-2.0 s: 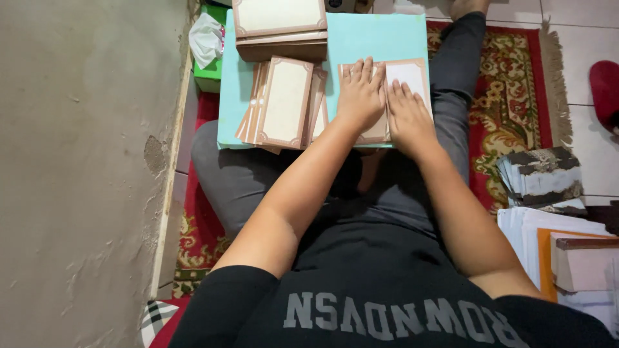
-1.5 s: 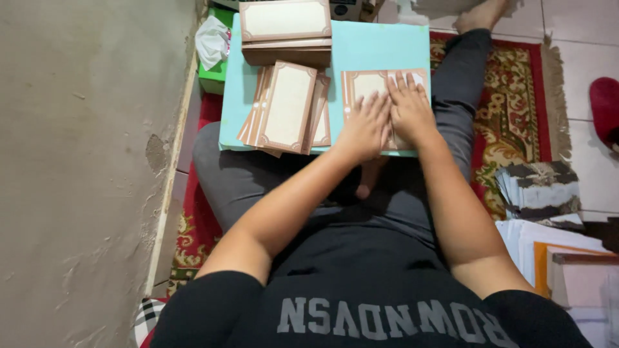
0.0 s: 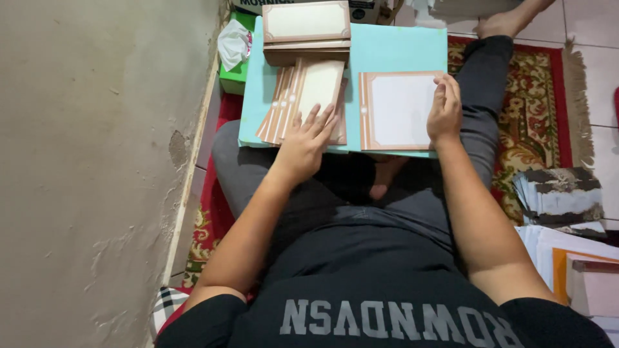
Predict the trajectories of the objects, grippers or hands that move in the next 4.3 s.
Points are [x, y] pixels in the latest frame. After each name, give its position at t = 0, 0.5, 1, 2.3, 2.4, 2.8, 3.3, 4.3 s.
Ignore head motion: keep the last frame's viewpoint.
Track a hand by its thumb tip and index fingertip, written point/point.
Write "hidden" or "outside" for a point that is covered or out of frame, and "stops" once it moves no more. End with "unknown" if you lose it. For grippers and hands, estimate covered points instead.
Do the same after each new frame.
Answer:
light teal folder board: [344, 88] [346, 85] [351, 72] [375, 80] [370, 75] [375, 74] [341, 104] [332, 122]
brown-bordered cream card: [317, 100] [281, 170] stops
left hand: [323, 141]/[339, 119] [248, 92]/[214, 90] [258, 86]/[247, 86] [265, 94]/[259, 93] [262, 92]/[255, 90] [262, 100]/[258, 93] [236, 133]/[231, 128] [239, 148]/[236, 144]
right hand: [442, 84]/[435, 79] [431, 96]/[431, 93] [441, 81]/[442, 80] [486, 110]/[481, 101] [482, 102]/[477, 93] [487, 99]/[482, 97] [450, 116]/[445, 106] [418, 125]/[423, 122]

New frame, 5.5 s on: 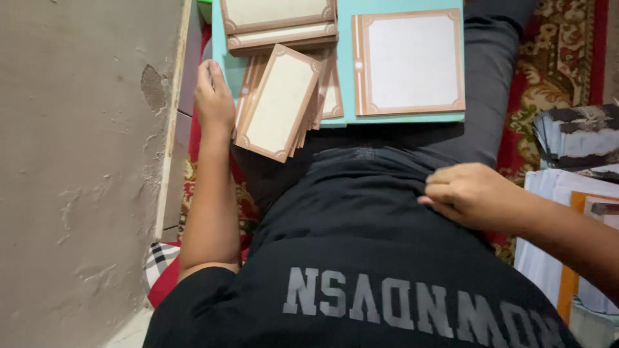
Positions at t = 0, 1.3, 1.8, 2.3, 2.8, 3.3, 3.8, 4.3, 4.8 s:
left hand: [213, 66]/[215, 62] [384, 87]/[390, 67] [403, 81]/[412, 54] [414, 93]/[419, 53] [416, 98]/[413, 52] [411, 97]/[415, 53] [414, 62]/[408, 62] [417, 62]/[412, 59] [418, 65]/[412, 57]
right hand: [420, 203]/[438, 205] [395, 73]/[393, 61] [425, 69]/[429, 59] [433, 78]/[461, 69] [457, 73]/[470, 44] [455, 68]/[462, 43] [414, 80]/[418, 51] [422, 75]/[423, 50] [448, 68]/[443, 37]

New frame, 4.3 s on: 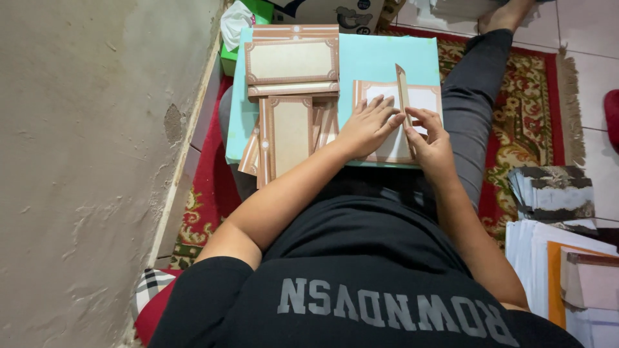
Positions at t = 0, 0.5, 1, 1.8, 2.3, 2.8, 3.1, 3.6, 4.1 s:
left hand: [403, 117]/[400, 115] [405, 120]/[400, 114] [406, 119]/[400, 114] [400, 155]/[397, 117] stops
right hand: [408, 128]/[408, 109] [428, 123]/[424, 100] [402, 139]/[413, 106] [419, 141]/[415, 124] [446, 120]/[435, 117] [436, 133]/[441, 109] [443, 123]/[438, 121] [438, 121]/[425, 115] [417, 138]/[424, 137]

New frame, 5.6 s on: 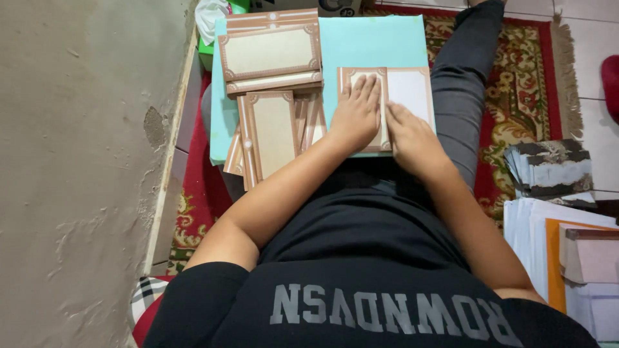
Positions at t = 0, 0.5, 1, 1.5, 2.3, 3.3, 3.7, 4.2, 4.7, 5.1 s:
thick stack of folded brown cards: [271, 53] [271, 53] [271, 53] [271, 53] [271, 53] [271, 52] [275, 53] [273, 18] [275, 32] [268, 30]
left hand: [378, 107]/[380, 85] [378, 107]/[376, 81] [379, 108]/[374, 79] [376, 107]/[373, 78] [369, 154]/[381, 126] [222, 73]/[205, 68] [238, 72]/[228, 65] [231, 24]/[232, 33] [233, 34]/[222, 35] [284, 153]/[239, 115]
right hand: [392, 131]/[383, 107] [391, 132]/[383, 103] [388, 128]/[380, 99] [384, 91]/[378, 68] [413, 129]/[400, 110] [340, 102]/[332, 93] [319, 83]/[312, 74] [321, 45]/[317, 33] [323, 60]/[318, 44] [371, 119]/[395, 97]

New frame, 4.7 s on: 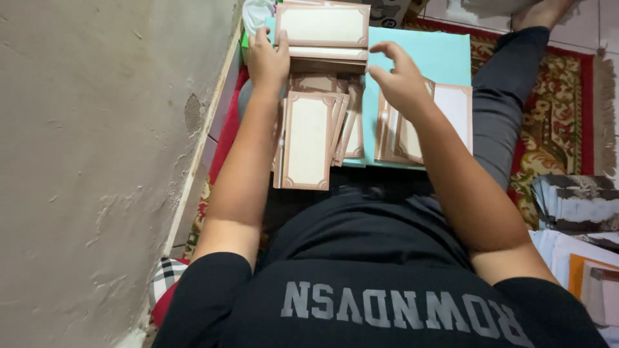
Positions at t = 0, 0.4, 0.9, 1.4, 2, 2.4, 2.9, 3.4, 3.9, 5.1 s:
loose bunch of folded brown cards: [314, 133] [315, 130] [320, 137] [325, 139] [322, 139] [321, 139] [310, 150] [334, 120] [312, 94] [334, 117]
brown-bordered cream card: [307, 140] [307, 138] [322, 142] hidden hidden hidden hidden hidden hidden hidden
brown-bordered cream card: [406, 121] [408, 116] [403, 115] [333, 133] [328, 135] [327, 135] [312, 145] hidden hidden hidden
left hand: [282, 31]/[270, 31] [318, 154]/[280, 111] [313, 132]/[283, 113] [300, 123]/[290, 114] [317, 128]/[283, 111] [319, 130]/[282, 112] [313, 128]/[293, 122] [331, 117]/[314, 98] [309, 106]/[301, 104] [294, 127]/[292, 107]
right hand: [373, 67]/[368, 51] [407, 131]/[434, 111] [411, 137]/[444, 91] [352, 139]/[354, 121] [344, 127]/[349, 116] [344, 119]/[349, 100] [316, 132]/[318, 120] [335, 114]/[343, 94] [337, 114]/[339, 95] [366, 129]/[370, 103]

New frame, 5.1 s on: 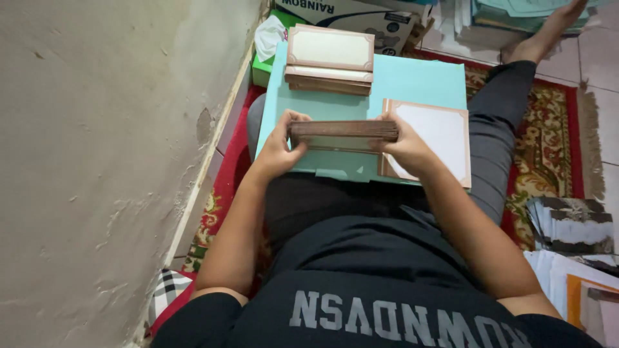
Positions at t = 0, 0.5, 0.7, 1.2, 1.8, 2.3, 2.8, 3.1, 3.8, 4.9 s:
loose bunch of folded brown cards: [342, 134] [334, 129] [331, 123] [333, 122] [329, 127] [322, 126] [324, 125] [325, 125] [324, 125] [325, 130]
left hand: [305, 142]/[303, 123] [306, 133]/[296, 125] [303, 133]/[299, 116] [308, 124]/[312, 119] [311, 125]/[314, 121] [302, 122]/[303, 120] [304, 122]/[305, 119] [303, 125]/[298, 116] [293, 120]/[295, 116] [293, 121]/[294, 120]
right hand: [371, 147]/[375, 123] [357, 137]/[364, 118] [356, 134]/[361, 117] [358, 125]/[369, 98] [324, 125]/[337, 123] [362, 116]/[369, 115] [314, 120]/[322, 119] [313, 122]/[319, 120] [314, 119]/[322, 123] [354, 133]/[366, 126]

